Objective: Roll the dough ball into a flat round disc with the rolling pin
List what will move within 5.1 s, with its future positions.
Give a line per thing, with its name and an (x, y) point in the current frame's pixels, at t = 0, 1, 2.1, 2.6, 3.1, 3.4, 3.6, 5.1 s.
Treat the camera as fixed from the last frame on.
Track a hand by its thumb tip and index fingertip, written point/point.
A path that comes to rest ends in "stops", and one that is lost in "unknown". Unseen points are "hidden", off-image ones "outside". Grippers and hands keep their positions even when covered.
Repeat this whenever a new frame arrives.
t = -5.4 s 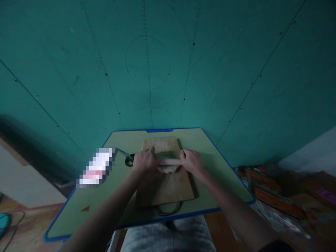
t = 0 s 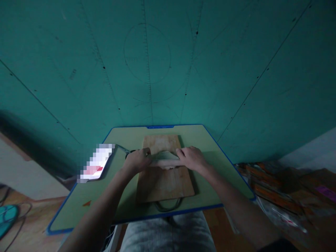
wooden rolling pin: (165, 162) (164, 171) (184, 141) (183, 146) (187, 150) (187, 150) (187, 142) (187, 142)
left hand: (147, 155)/(148, 156) (149, 163)/(146, 166) (174, 170)/(173, 156) (165, 174)/(162, 155) (163, 176)/(164, 155) stops
right hand: (177, 152)/(180, 156) (180, 160)/(180, 160) (192, 143)/(192, 154) (194, 151)/(195, 155) (198, 159)/(202, 162) (197, 162)/(201, 161) (171, 169)/(172, 152) (189, 152)/(187, 145)

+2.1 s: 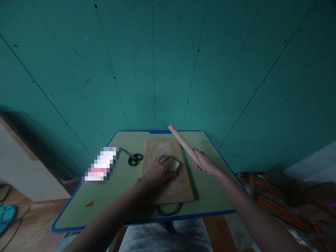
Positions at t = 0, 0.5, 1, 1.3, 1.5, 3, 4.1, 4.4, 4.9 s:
wooden rolling pin: (185, 146) (185, 152) (191, 156) (192, 157) (195, 154) stops
piece of pale dough: (170, 165) (165, 169) stops
left hand: (175, 175)/(174, 161) (166, 178)/(164, 160) (164, 180)/(165, 159) (164, 181)/(165, 158) (165, 182)/(165, 158) (166, 182)/(165, 161) (168, 180)/(166, 161) (168, 180)/(165, 163) (169, 178)/(163, 168)
right hand: (193, 149)/(192, 159) (194, 156)/(195, 161) (199, 165)/(202, 168) (198, 167)/(202, 167) (172, 174)/(173, 157) (190, 157)/(187, 151) (167, 177)/(164, 164) (167, 177)/(166, 168) (168, 176)/(168, 168)

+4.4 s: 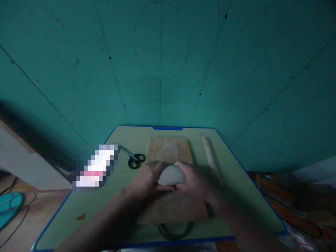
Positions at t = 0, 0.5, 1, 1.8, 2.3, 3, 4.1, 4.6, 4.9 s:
piece of pale dough: (172, 176) (172, 176) (173, 175) (171, 168) (173, 161) (176, 166) (187, 159) (180, 161) (180, 162)
left hand: (176, 191)/(172, 168) (177, 189)/(169, 173) (177, 189)/(165, 173) (165, 165)/(165, 171) (161, 149)/(183, 154) (163, 145)/(167, 149) (171, 157)/(171, 166) (183, 167)/(179, 158) (181, 166)/(180, 158)
right hand: (174, 185)/(173, 175) (175, 185)/(176, 175) (173, 184)/(176, 175) (164, 184)/(167, 150) (166, 169)/(167, 147) (170, 174)/(164, 151) (181, 164)/(178, 150) (178, 169)/(176, 149) (176, 168)/(173, 148)

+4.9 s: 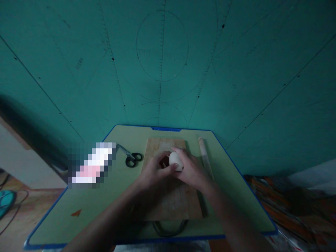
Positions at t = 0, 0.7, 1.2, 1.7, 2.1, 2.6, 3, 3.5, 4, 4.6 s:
piece of pale dough: (176, 162) (176, 164) (173, 168) (176, 169) (174, 172) (173, 165) (171, 164) (173, 164) (173, 164) (172, 169)
left hand: (177, 165)/(176, 158) (181, 172)/(170, 167) (178, 176)/(169, 171) (172, 162)/(168, 170) (169, 156)/(166, 174) (179, 172)/(169, 166) (176, 167)/(166, 169) (179, 169)/(172, 162) (171, 155)/(176, 165) (172, 157)/(178, 175)
right hand: (172, 167)/(170, 148) (168, 171)/(173, 159) (167, 176)/(168, 158) (172, 172)/(173, 165) (173, 176)/(171, 168) (166, 169)/(170, 160) (169, 169)/(171, 163) (168, 171)/(171, 167) (175, 160)/(173, 153) (174, 160)/(168, 156)

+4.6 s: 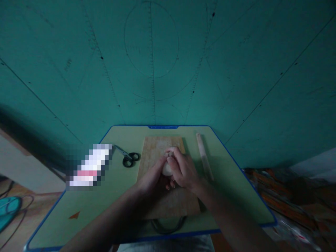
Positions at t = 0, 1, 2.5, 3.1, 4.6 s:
wooden rolling pin: (204, 156) (204, 156) (166, 157) (166, 160) (166, 154)
piece of pale dough: (168, 167) (166, 160) (165, 164) stops
left hand: (168, 154)/(175, 171) (164, 165)/(165, 154) (150, 152)/(146, 160) (150, 155)/(145, 164) (146, 148)/(148, 149)
right hand: (169, 158)/(164, 153) (198, 152)/(204, 155) (178, 150)/(182, 154) (179, 152)/(182, 157) (181, 145)/(184, 155)

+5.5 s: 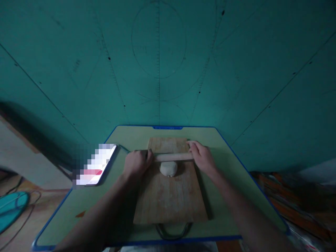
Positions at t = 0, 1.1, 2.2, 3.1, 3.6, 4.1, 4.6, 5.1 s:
wooden rolling pin: (170, 157) (171, 168) (172, 175) (154, 135) (160, 138) (172, 156) (170, 162) (170, 161)
left hand: (150, 149)/(146, 162) (150, 164)/(147, 169) (152, 171)/(147, 180) (134, 143)/(138, 158) (137, 144)/(139, 162) (148, 152)/(141, 168) (151, 153)/(147, 167) (150, 153)/(147, 165)
right hand: (192, 144)/(186, 145) (185, 157)/(189, 168) (185, 162)/(193, 172) (185, 167)/(174, 151) (170, 176)/(164, 155) (207, 139)/(200, 142) (189, 153)/(187, 157) (188, 152)/(189, 159)

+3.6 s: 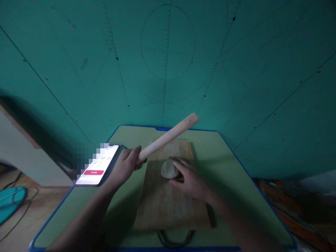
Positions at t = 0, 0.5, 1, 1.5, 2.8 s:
wooden rolling pin: (164, 140) (176, 159) (173, 165) stops
left hand: (141, 145)/(142, 164) (151, 154)/(143, 170) (154, 155)/(149, 169) stops
right hand: (172, 180)/(167, 158) (212, 143)/(205, 147) (193, 157)/(190, 160) (191, 156)/(192, 163) (193, 155)/(200, 164)

